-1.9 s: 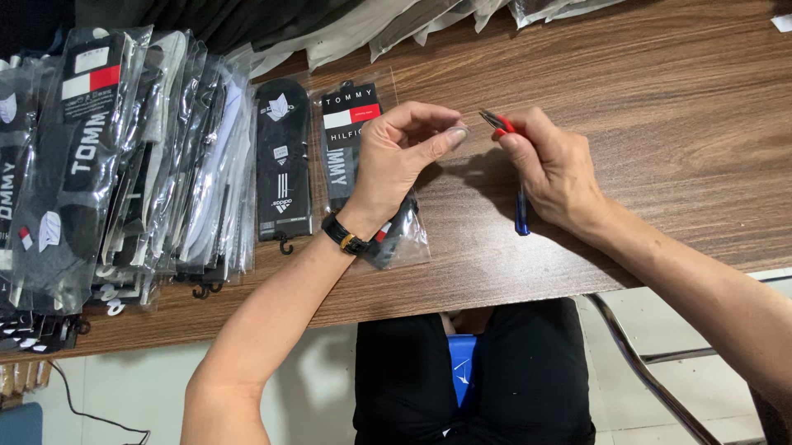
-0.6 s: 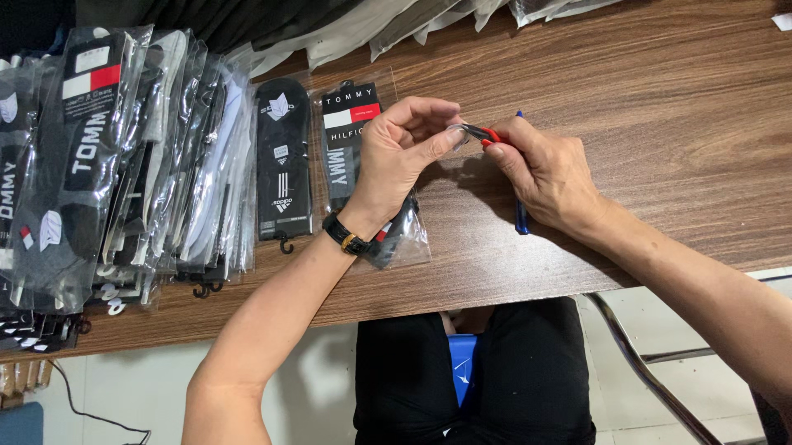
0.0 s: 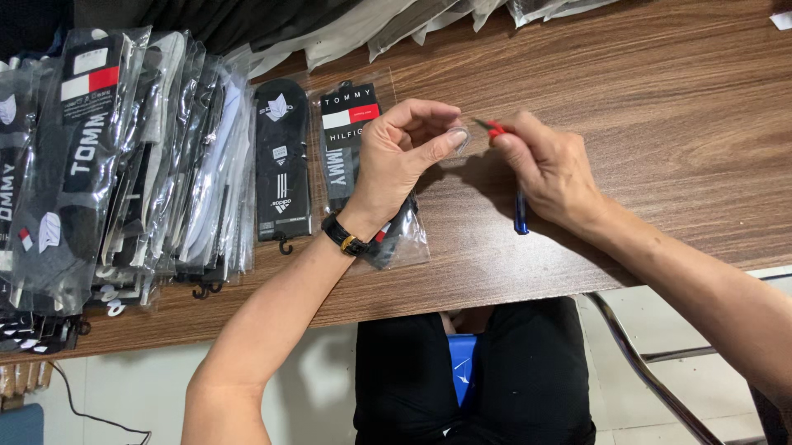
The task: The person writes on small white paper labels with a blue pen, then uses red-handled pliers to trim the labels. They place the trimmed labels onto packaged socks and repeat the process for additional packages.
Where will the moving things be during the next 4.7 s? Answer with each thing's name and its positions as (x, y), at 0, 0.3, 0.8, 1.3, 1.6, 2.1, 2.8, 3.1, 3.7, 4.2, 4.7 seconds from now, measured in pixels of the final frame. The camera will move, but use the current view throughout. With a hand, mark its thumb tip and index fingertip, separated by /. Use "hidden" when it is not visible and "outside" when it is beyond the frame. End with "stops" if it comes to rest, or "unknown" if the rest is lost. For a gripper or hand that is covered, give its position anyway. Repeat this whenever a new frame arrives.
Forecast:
red thread snips: (499, 130) (496, 132) (490, 136) (490, 137) (493, 135) (499, 130) (490, 137) (490, 136) (516, 143) (508, 161) (528, 135)
rounded white paper label with writing: (459, 136) (458, 134) (459, 139) (460, 140) (462, 140) (458, 130) (462, 134) (465, 138) (473, 143) (478, 160) (479, 145)
left hand: (455, 141)/(454, 114) (453, 136)/(450, 109) (456, 137)/(454, 112) (457, 140)/(455, 113) (456, 140)/(456, 113) (452, 134)/(451, 106) (455, 139)/(456, 112) (456, 139)/(458, 113) (459, 142)/(463, 119) (456, 136)/(470, 132) (461, 149)/(467, 129)
right hand: (501, 136)/(499, 137) (496, 143)/(496, 135) (490, 146)/(492, 139) (491, 145)/(491, 141) (496, 141)/(494, 140) (498, 141)/(497, 134) (490, 145)/(491, 138) (494, 146)/(493, 142) (494, 152)/(497, 144) (494, 165)/(501, 153) (505, 139)/(503, 132)

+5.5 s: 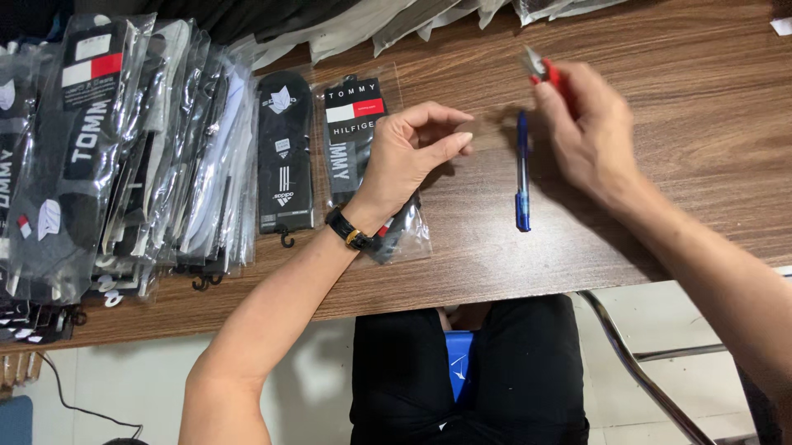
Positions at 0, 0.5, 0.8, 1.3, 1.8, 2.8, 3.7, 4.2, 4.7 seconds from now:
red thread snips: (548, 74) (617, 78) stops
bagged Tommy Hilfiger socks with black hook: (360, 152) (360, 152) (360, 152) (356, 170) (365, 161) (378, 175) (379, 177) (374, 171) (374, 173)
rounded white paper label with writing: (487, 142) (490, 143) (488, 156) (419, 195) (383, 160) (425, 261) (413, 238) (408, 240) (398, 224)
left hand: (464, 140)/(470, 122) (472, 153)/(481, 140) (450, 123)/(458, 106) (364, 262)/(351, 233) (360, 248)/(349, 246) (403, 282)/(399, 269) (394, 265)/(384, 263) (400, 269)/(389, 266) (393, 275)/(377, 244)
right hand: (551, 90)/(548, 84) (513, 123)/(503, 132) (498, 140)/(495, 139) (419, 179)/(431, 184) (380, 142)/(388, 163) (439, 255)/(440, 242) (429, 237)/(444, 236) (425, 288)/(416, 248) (537, 290)/(523, 266)

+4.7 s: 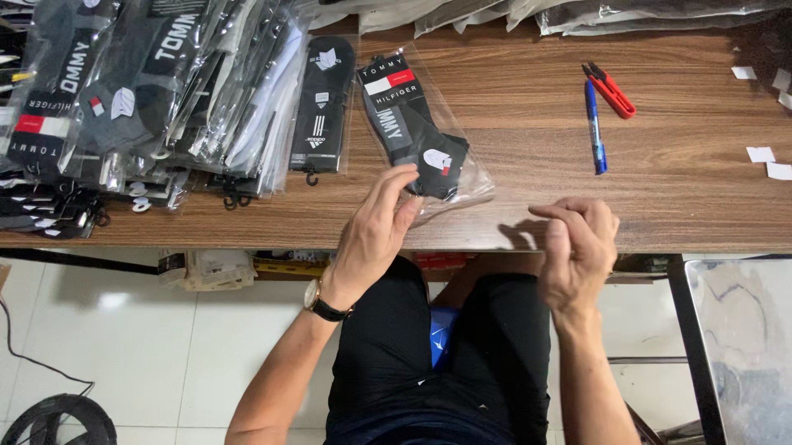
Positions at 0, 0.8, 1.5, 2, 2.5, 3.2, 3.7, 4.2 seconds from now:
bagged Tommy Hilfiger socks with black hook: (413, 126) (417, 130) (429, 157) (473, 222) (466, 234) (405, 195) (326, 113) (335, 99)
rounded white paper label with writing: (436, 159) (442, 163) (442, 195) (467, 253) (447, 263) (378, 143) (325, 58) (333, 54)
left hand: (423, 204)/(414, 175) (418, 207)/(417, 187) (407, 265)/(418, 225) (365, 267)/(378, 257) (382, 225)/(388, 203) (395, 235)/(370, 188) (305, 125)/(289, 92) (357, 101)/(320, 73)
right hand: (545, 221)/(534, 206) (464, 240)/(466, 190) (457, 264)/(466, 223) (475, 231)/(474, 185) (450, 260)/(477, 190) (435, 202)/(441, 172) (360, 159)/(358, 128) (354, 145)/(361, 108)

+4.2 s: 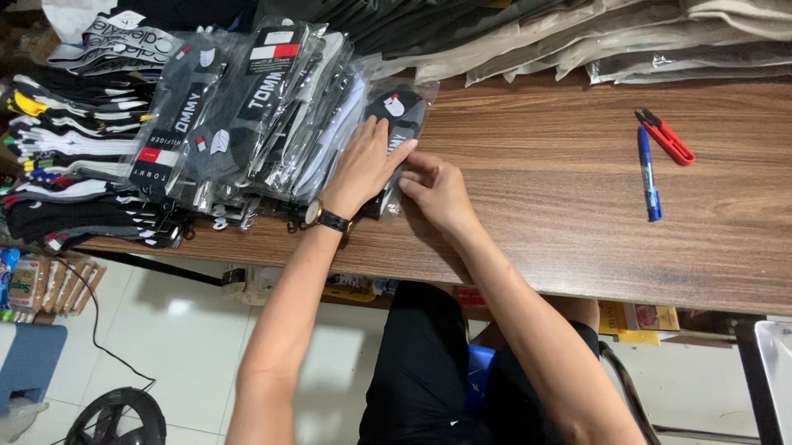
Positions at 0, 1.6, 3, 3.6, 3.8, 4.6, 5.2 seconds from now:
bagged Tommy Hilfiger socks with black hook: (392, 142) (397, 162) stops
bagged Tommy socks with white hook: outside outside outside (570, 340) (542, 338) (439, 373) (383, 353)
rounded white paper label with writing: (395, 106) (413, 122) stops
small white hexagonal tag: hidden hidden hidden (543, 260) (524, 252) (453, 310) (440, 307)
left hand: (411, 144)/(381, 120) (400, 205)/(406, 195) (540, 352)/(564, 288) (541, 328)/(558, 306) (526, 310)/(546, 290) (454, 392)/(469, 350) (453, 385)/(442, 325)
right hand: (405, 181)/(413, 150) outside outside (735, 326)/(752, 247) (673, 306)/(685, 263) (570, 324)/(589, 298) (486, 342)/(483, 348)

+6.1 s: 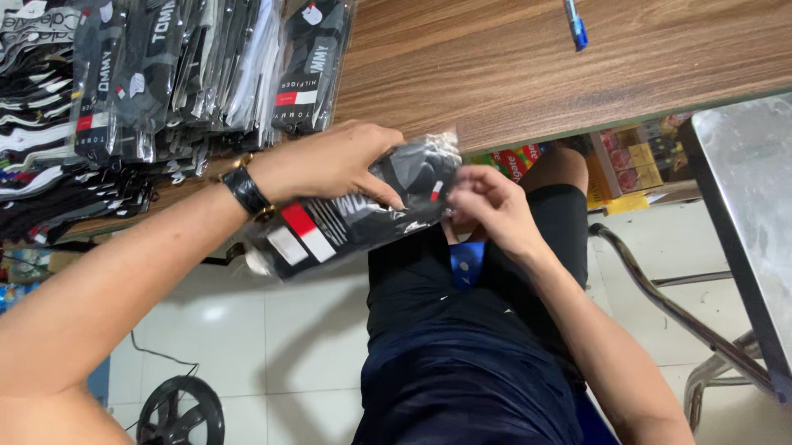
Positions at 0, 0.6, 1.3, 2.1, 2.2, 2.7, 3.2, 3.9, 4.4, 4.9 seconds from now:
bagged Tommy socks with white hook: (359, 208) (412, 32) (390, 43) stops
small white paper label: hidden hidden hidden hidden outside outside outside (516, 50) (496, 47) (478, 44)
left hand: (399, 211)/(387, 167) (424, 89)/(416, 66) (359, 83)/(336, 52) (389, 142)/(396, 116) (391, 143)/(398, 116) (405, 154)/(416, 119) (416, 154)/(433, 107) (439, 101)/(424, 42) (468, 32)/(466, 36) (467, 54)/(481, 39)
right hand: (460, 198)/(458, 176) (470, 189)/(463, 176) (486, 78)/(493, 34) outside outside outside outside (529, 44)/(520, 48) (570, 22)/(572, 4) (543, 39)/(541, 16)

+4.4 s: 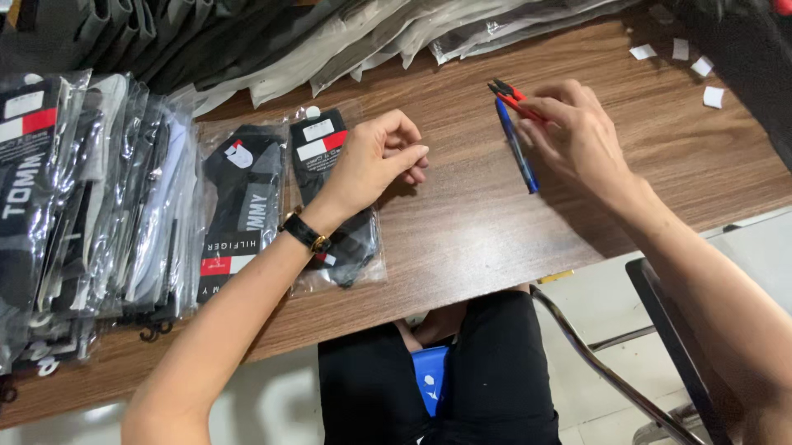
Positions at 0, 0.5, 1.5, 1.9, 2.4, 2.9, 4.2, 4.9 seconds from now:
red thread snips: (520, 103) (514, 79) stops
small white paper label: (455, 168) (433, 159) (436, 168) (436, 168) (437, 168) (439, 175) (433, 156) (426, 146)
left hand: (421, 146)/(418, 149) (421, 167)/(435, 154) (431, 179)/(440, 159) (431, 180)/(438, 160) (430, 175)/(438, 166) (430, 178)/(432, 179) (421, 153)/(427, 152) (420, 153)/(427, 144)
right hand: (525, 127)/(525, 108) (502, 150)/(497, 127) (452, 181)/(452, 169) (449, 180)/(443, 163) (448, 174)/(446, 162) (450, 172)/(441, 172) (487, 137)/(501, 117) (523, 108)/(513, 103)

